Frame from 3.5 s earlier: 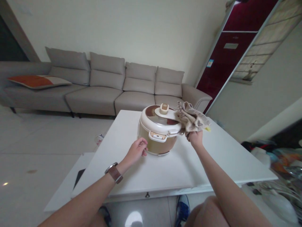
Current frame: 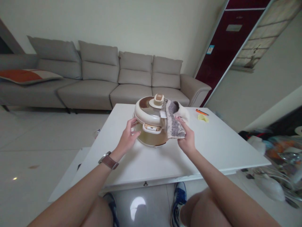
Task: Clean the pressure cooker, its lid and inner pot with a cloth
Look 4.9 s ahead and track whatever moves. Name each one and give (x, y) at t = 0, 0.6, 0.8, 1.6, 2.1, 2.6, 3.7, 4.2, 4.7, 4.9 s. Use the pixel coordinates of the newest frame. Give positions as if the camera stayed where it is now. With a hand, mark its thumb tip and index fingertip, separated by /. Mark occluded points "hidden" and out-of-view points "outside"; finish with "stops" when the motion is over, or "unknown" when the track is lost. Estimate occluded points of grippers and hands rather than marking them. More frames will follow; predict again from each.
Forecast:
beige and brown patterned cloth: (175, 119) (182, 118) (182, 117) (167, 126) (184, 127) hidden (167, 139) (173, 137) (168, 140) (168, 140)
right hand: (175, 132)/(172, 120) (183, 125)/(182, 119) (183, 124)/(181, 119) (172, 136)/(169, 125) (183, 133)/(185, 124) unknown

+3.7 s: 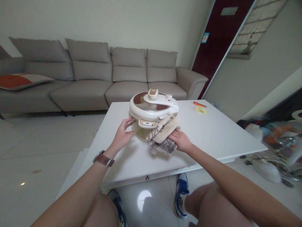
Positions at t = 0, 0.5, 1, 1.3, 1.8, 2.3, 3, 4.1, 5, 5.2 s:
beige and brown patterned cloth: (164, 134) (171, 131) (165, 134) (165, 135) (174, 133) (174, 134) (157, 143) (165, 143) (171, 138) (185, 131)
right hand: (168, 142)/(162, 137) (174, 139)/(171, 133) (168, 141)/(166, 137) (169, 142)/(166, 138) (172, 139)/(171, 135) (175, 140)/(171, 136) (164, 147)/(161, 144) (174, 143)/(169, 140) (175, 137)/(173, 138) (190, 129)/(189, 130)

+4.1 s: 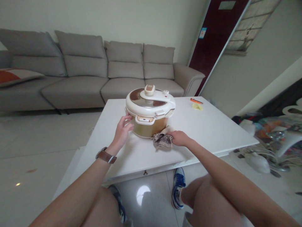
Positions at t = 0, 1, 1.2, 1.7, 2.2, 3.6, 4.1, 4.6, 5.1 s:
beige and brown patterned cloth: (163, 139) (168, 133) (182, 127) (171, 130) (160, 130) (152, 136) (151, 138) (158, 134) (156, 135)
right hand: (171, 139)/(166, 136) (173, 133)/(170, 134) (187, 125)/(186, 126) (173, 122)/(172, 122) (162, 122)/(163, 118) (152, 128)/(152, 125) (152, 131)/(151, 129) (161, 125)/(159, 123) (158, 127)/(157, 125)

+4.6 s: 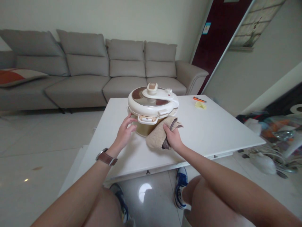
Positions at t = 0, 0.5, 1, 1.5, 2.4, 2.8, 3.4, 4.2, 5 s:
beige and brown patterned cloth: (161, 134) (158, 135) (163, 131) (180, 125) (190, 105) (163, 91) (151, 105) (162, 105) (164, 107)
right hand: (163, 124)/(162, 122) (160, 127)/(159, 124) (167, 123)/(166, 121) (184, 116)/(182, 116) (193, 100)/(191, 100) (171, 104)/(167, 96) (161, 116)/(152, 104) (171, 113)/(168, 105) (171, 114)/(170, 104)

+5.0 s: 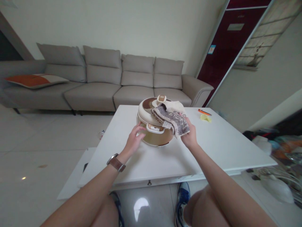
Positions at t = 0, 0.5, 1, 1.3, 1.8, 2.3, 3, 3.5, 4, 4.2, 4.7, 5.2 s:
beige and brown patterned cloth: (171, 118) (168, 121) (169, 121) (165, 125) (171, 122) (164, 126) (163, 131) (189, 127) (209, 124) (215, 122) (181, 123) (168, 117)
right hand: (178, 126)/(177, 116) (175, 128)/(174, 118) (175, 127)/(175, 118) (174, 130)/(172, 120) (177, 127)/(177, 119) (172, 132)/(168, 122) (172, 138)/(167, 129) (192, 128)/(190, 123) (220, 120)/(219, 117) (216, 118)/(221, 118) (176, 133)/(173, 129) (171, 129)/(168, 123)

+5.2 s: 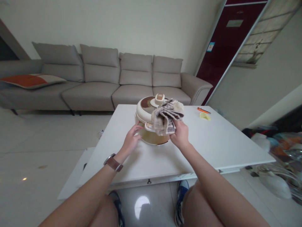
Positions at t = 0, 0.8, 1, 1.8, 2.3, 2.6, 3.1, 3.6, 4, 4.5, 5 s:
beige and brown patterned cloth: (167, 116) (161, 137) (163, 141) (183, 140) (190, 139) (184, 140) (164, 140) (162, 141) (150, 148) (165, 148) (167, 140)
right hand: (169, 127)/(167, 122) (170, 142)/(170, 144) (173, 144)/(172, 147) unknown

